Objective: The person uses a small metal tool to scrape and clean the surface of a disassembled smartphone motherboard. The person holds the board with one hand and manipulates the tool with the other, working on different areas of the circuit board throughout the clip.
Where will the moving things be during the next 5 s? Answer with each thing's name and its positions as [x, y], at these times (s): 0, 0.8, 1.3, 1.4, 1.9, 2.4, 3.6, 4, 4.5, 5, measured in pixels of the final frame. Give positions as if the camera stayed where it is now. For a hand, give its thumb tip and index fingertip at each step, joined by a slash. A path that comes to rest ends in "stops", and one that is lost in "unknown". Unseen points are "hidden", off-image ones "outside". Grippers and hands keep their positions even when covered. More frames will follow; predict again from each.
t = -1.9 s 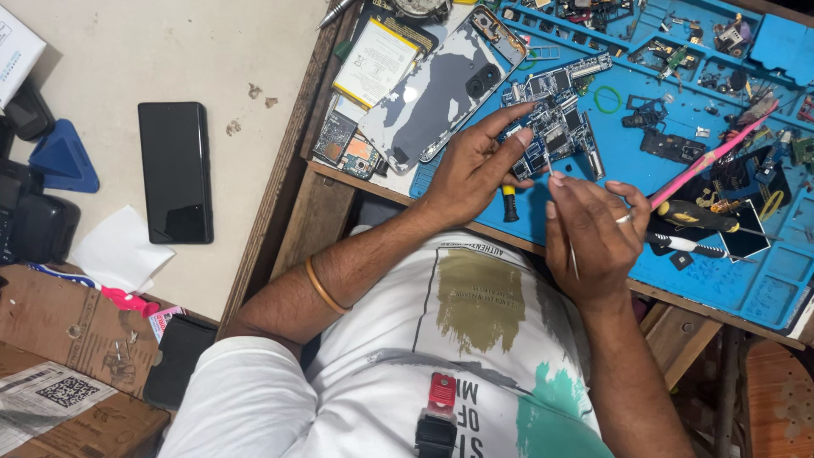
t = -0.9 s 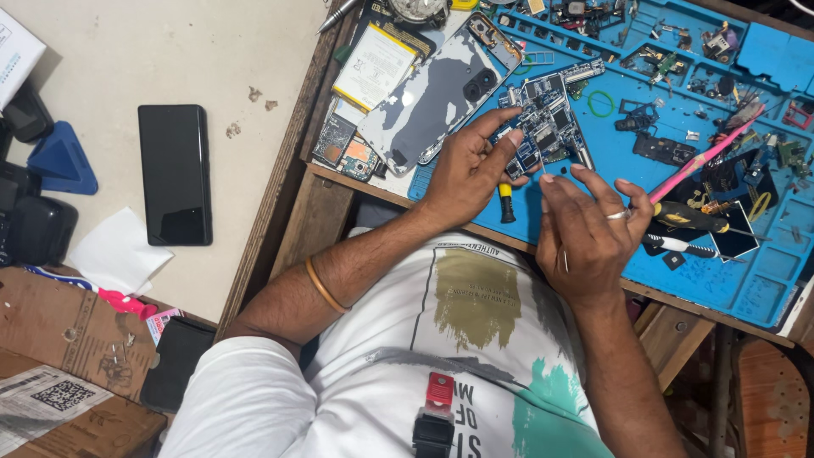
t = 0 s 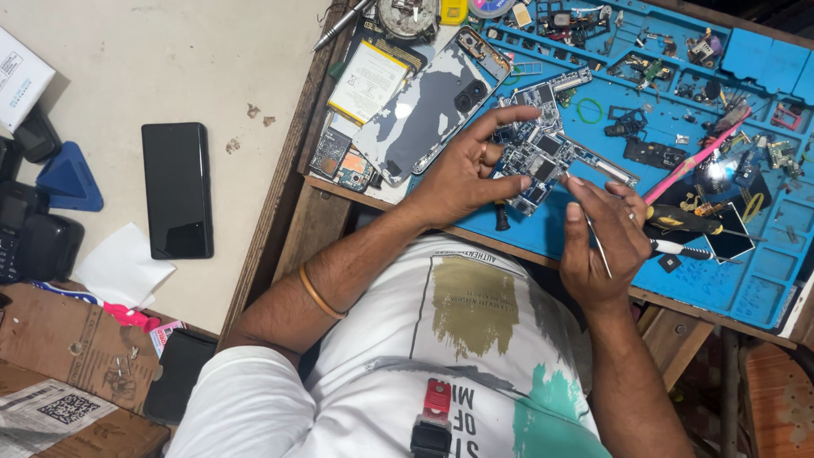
blue L-shaped motherboard: [537, 162] [527, 163] [522, 144] [520, 143] [521, 140] [516, 140] [520, 139] [528, 155] [531, 145] [529, 159]
metal tweezers: [589, 226] [592, 221] [563, 233] [571, 233] [576, 213] [566, 224] [581, 218] [578, 218] [579, 223] [638, 218]
left hand: [525, 186]/[530, 115] [531, 176]/[535, 143] [520, 155]/[517, 121] [520, 153]/[519, 119] [497, 123]/[513, 99] [496, 121]/[509, 91] [521, 152]/[520, 109] [528, 171]/[533, 133] [536, 183]/[535, 119] [520, 199]/[544, 119]
right hand: [572, 203]/[572, 181] [580, 205]/[575, 190] [550, 216]/[542, 201] [557, 215]/[549, 202] [558, 197]/[554, 178] [540, 203]/[544, 188] [571, 205]/[581, 182] [567, 205]/[572, 188] [565, 204]/[565, 190] [628, 206]/[633, 191]

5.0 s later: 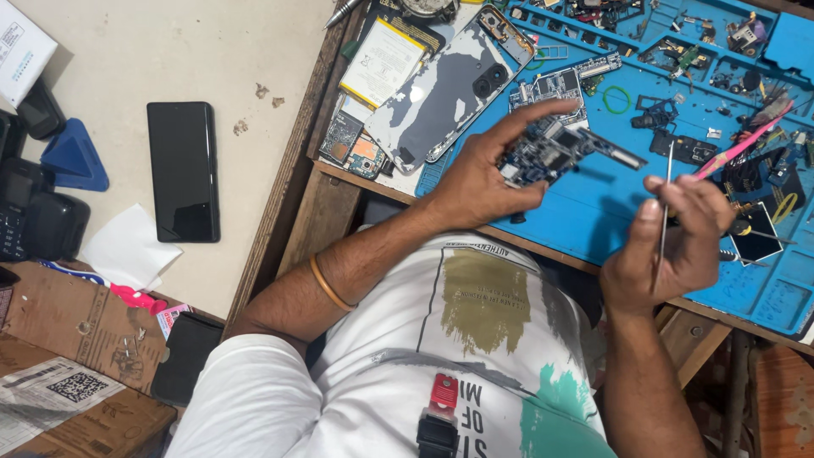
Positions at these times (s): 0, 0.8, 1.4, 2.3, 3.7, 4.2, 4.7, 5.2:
blue L-shaped motherboard: [549, 150] [575, 129] [583, 155] [580, 149] [576, 142] [573, 141] [581, 139] [574, 139]
metal tweezers: [664, 216] [613, 217] [610, 216] [588, 226] [598, 221] [594, 221] [600, 226] [587, 227]
left hand: [537, 192]/[569, 107] [538, 147]/[543, 103] [557, 189]/[574, 105] [557, 192]/[560, 116] [553, 187]/[547, 113] [551, 186]/[546, 113] [550, 190]/[547, 118] [550, 184]/[551, 110]
right hand: [653, 203]/[660, 188] [601, 208]/[606, 183] [592, 191]/[600, 186] [573, 208]/[577, 204] [582, 199]/[584, 197] [578, 200]/[580, 196] [583, 202]/[587, 197] [570, 201]/[577, 192]

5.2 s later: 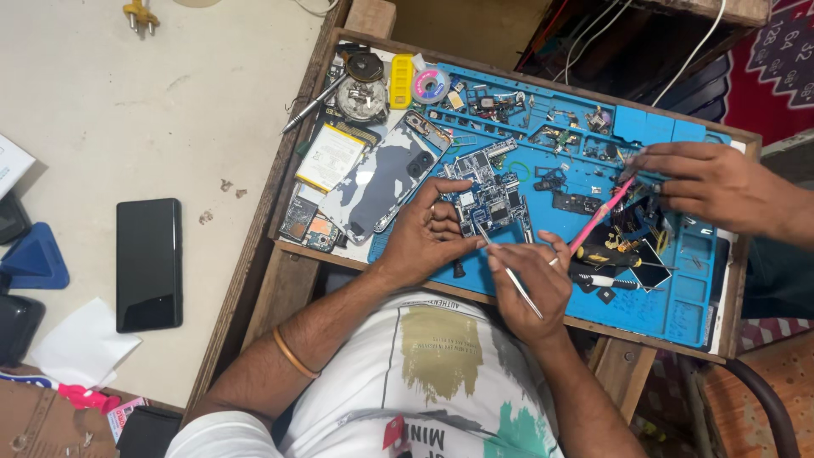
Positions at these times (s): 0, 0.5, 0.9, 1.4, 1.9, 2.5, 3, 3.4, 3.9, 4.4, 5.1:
blue L-shaped motherboard: [490, 206] [496, 205] [504, 211] [502, 213] [503, 218] [501, 217] [503, 217] [508, 221] [511, 225] [507, 215] [506, 219]
metal tweezers: [511, 275] [514, 274] [525, 262] [517, 271] [512, 276] [522, 276] [517, 279] [522, 273] [520, 270] [539, 277] [565, 274]
left hand: [479, 244]/[468, 186] [481, 245]/[472, 186] [484, 244]/[482, 181] [484, 245]/[482, 178] [483, 251]/[484, 184] [484, 252]/[484, 181] [485, 250]/[485, 185] [484, 258]/[489, 194] [485, 262]/[495, 203] [483, 251]/[483, 185] [484, 256]/[484, 190]
right hand: [495, 255]/[498, 247] [497, 254]/[498, 248] [507, 245]/[510, 239] [499, 254]/[500, 250] [493, 261]/[495, 257] [498, 256]/[499, 249] [494, 258]/[495, 251] [504, 256]/[504, 249] [503, 255]/[501, 250] [524, 258]/[521, 251] [537, 243]/[533, 255]

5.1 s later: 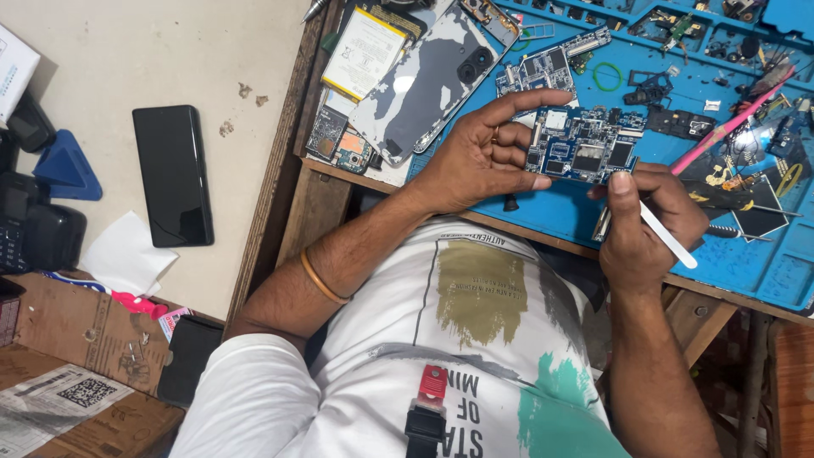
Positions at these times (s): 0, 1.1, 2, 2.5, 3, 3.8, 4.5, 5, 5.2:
blue L-shaped motherboard: [582, 144] [586, 154] [584, 143] [581, 141] [582, 142] [552, 96] [551, 89] [559, 98] [571, 118]
metal tweezers: [649, 219] [581, 217] [591, 226] [638, 208] [683, 192] [658, 214] [652, 232] [668, 206] [685, 200]
left hand: [546, 189]/[560, 102] [548, 193]/[569, 123] [549, 187]/[561, 104] [551, 184]/[558, 103] [547, 185]/[554, 103] [533, 143]/[517, 58] [526, 134]/[509, 49] [531, 147]/[521, 55] [542, 164]/[541, 73]
right hand: [619, 177]/[609, 191] [560, 192]/[568, 190] [575, 193]/[577, 193] [627, 174]/[631, 171] [669, 165]/[675, 160] [636, 178]/[638, 183] [627, 197]/[621, 200] [656, 173]/[659, 167] [667, 178]/[682, 165]

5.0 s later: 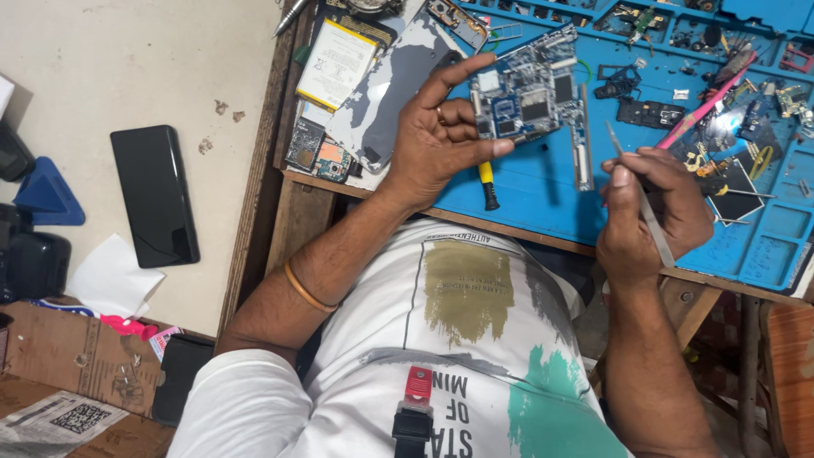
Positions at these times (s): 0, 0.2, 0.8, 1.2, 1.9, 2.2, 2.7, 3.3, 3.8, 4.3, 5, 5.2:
blue L-shaped motherboard: [527, 97] [540, 116] [565, 148] [563, 148] [572, 135] [565, 106] [561, 104] [570, 94] [573, 85] [563, 67] [557, 73] [555, 70]
metal tweezers: [641, 196] [655, 189] [574, 215] [573, 214] [594, 219] [684, 184] [632, 189] [646, 186] [648, 180] [643, 172] [642, 170] [639, 161]
left hand: [504, 146]/[487, 58] [516, 163]/[508, 74] [532, 192]/[543, 119] [530, 187]/[542, 113] [529, 181]/[546, 100] [533, 158]/[535, 64] [530, 154]/[528, 54] [513, 91]/[535, 49] [514, 80]/[527, 46] [506, 70]/[519, 30] [509, 77]/[510, 37] [510, 73]/[512, 30]
right hand: [627, 165]/[629, 159] [636, 169]/[650, 155] [550, 189]/[554, 187] [550, 188]/[548, 187] [566, 184]/[563, 178] [661, 160]/[660, 135] [597, 153]/[579, 149] [625, 139]/[624, 132] [635, 129]/[636, 122] [630, 123]/[639, 117] [628, 130]/[638, 124] [614, 137]/[632, 130]

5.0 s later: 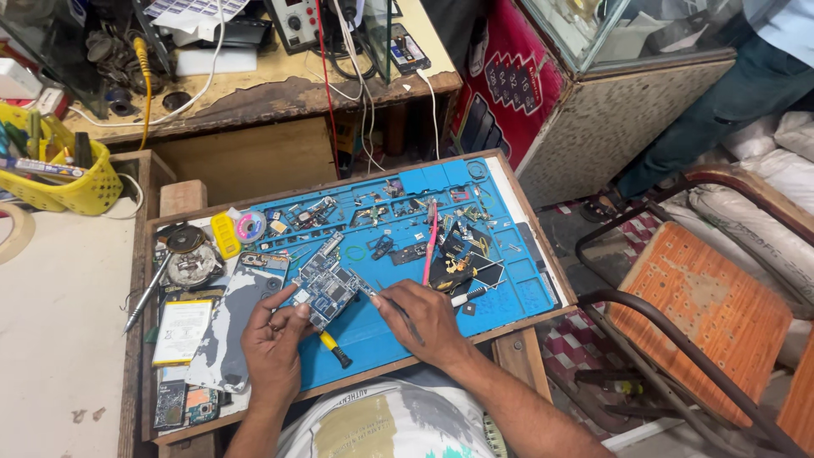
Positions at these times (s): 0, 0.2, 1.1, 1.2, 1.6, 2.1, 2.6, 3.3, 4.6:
left hand: [303, 309]/[295, 289] [302, 307]/[294, 285] [285, 308]/[304, 313] [285, 306]/[304, 311] [298, 310]/[316, 313] [286, 301]/[310, 301] [289, 306]/[307, 307] stops
right hand: [377, 302]/[382, 295] [373, 309]/[383, 300] [372, 311]/[377, 299] [373, 307]/[377, 297] [376, 312]/[379, 305] [370, 306]/[371, 299] [362, 314]/[370, 309] [357, 318]/[372, 317] [364, 319]/[371, 321]

